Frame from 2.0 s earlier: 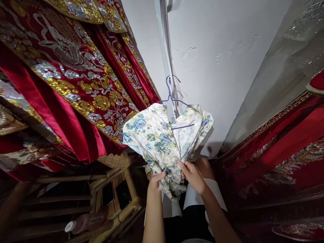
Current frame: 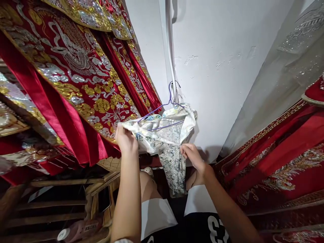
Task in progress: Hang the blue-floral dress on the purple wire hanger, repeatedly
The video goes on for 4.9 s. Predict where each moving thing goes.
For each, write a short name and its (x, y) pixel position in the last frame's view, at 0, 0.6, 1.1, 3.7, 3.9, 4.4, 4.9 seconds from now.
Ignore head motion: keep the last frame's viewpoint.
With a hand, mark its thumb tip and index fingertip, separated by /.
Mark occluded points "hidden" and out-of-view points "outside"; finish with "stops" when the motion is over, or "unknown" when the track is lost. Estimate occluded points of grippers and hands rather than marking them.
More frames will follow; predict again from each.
blue-floral dress: (167, 138) (182, 153) (193, 185) (190, 127) (193, 129) (153, 187) (162, 145)
purple wire hanger: (169, 110) (169, 110) (169, 110) (172, 100) (172, 101) (130, 140) hidden
left hand: (123, 121)/(130, 123) (158, 158)/(160, 162) (191, 167)/(202, 165) (151, 122)/(149, 127) (158, 121)/(156, 127) (131, 115)/(146, 126) unknown
right hand: (180, 146)/(181, 153) (186, 162)/(183, 171) unknown

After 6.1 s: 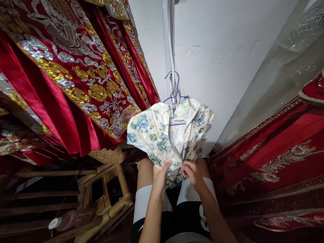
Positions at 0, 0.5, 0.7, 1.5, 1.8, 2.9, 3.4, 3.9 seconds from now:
blue-floral dress: (170, 138) (173, 134) (171, 135) (170, 138) (172, 139) (170, 131) (184, 164) (188, 163)
left hand: (170, 159)/(160, 151) (178, 167)/(181, 171) (175, 169)/(178, 171) (163, 110)/(162, 114) (171, 115)/(169, 118) (128, 129)/(133, 135) (184, 151)/(184, 156) unknown
right hand: (180, 164)/(183, 172) (182, 142)/(183, 149) (183, 114)/(183, 119) (176, 122)/(174, 129) (173, 109)/(173, 119) (179, 144)/(182, 152) unknown

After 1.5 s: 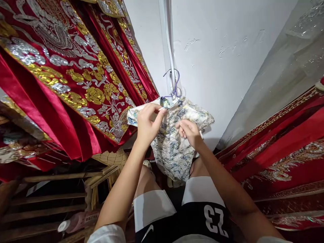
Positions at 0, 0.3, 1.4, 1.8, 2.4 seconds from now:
blue-floral dress: (173, 138) (175, 140) (173, 131) (188, 165) (192, 164)
left hand: (164, 110)/(163, 114) (172, 114)/(171, 118) (129, 131)/(135, 136) (188, 151)/(188, 156) unknown
right hand: (178, 122)/(177, 129) (174, 108)/(175, 118) (182, 144)/(186, 152) unknown

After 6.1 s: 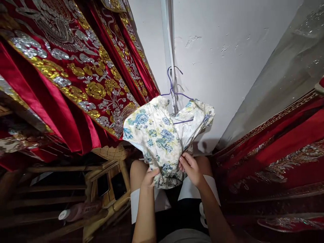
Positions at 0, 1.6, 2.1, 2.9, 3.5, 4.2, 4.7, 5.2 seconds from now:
blue-floral dress: (167, 138) (168, 131) (184, 134) (180, 170) (174, 143) (177, 140) (175, 137) (172, 135)
purple wire hanger: (173, 101) (173, 101) (173, 101) (173, 101) (180, 104) (177, 103) (174, 100) (171, 97)
right hand: (179, 158)/(180, 164) (173, 131)/(175, 137) (186, 156)/(190, 166) (178, 162)/(175, 160) (195, 120)/(195, 123) (205, 111)/(204, 99) (204, 107)/(205, 114) (206, 120)/(197, 121)

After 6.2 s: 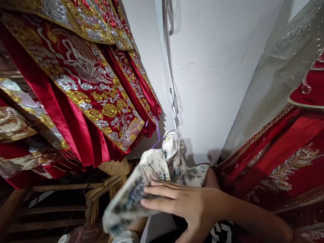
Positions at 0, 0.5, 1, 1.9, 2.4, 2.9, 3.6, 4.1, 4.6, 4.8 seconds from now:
blue-floral dress: (154, 179) (165, 157) (170, 146) (170, 141) (172, 141) (175, 144) (176, 142) (184, 148) (197, 177) (189, 175)
right hand: outside/(141, 206) (187, 201)/(178, 184) (184, 162)/(184, 163) (179, 158)/(180, 166) (181, 162)/(181, 168) (178, 123)/(178, 128) (177, 131)/(179, 137) (195, 163)/(199, 173) (194, 160)/(192, 163) (184, 149)/(181, 158)

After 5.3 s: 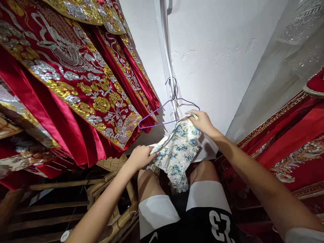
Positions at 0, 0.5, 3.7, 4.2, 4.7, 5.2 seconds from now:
blue-floral dress: (178, 152) (178, 146) (168, 153) (170, 147) (173, 146) (181, 140)
purple wire hanger: (172, 109) (185, 108) hidden (176, 109) stops
left hand: (159, 153)/(154, 158) (146, 131)/(149, 131) unknown
right hand: (189, 119)/(185, 116) (203, 126)/(197, 125) (203, 160)/(195, 159) (189, 159)/(189, 165) unknown

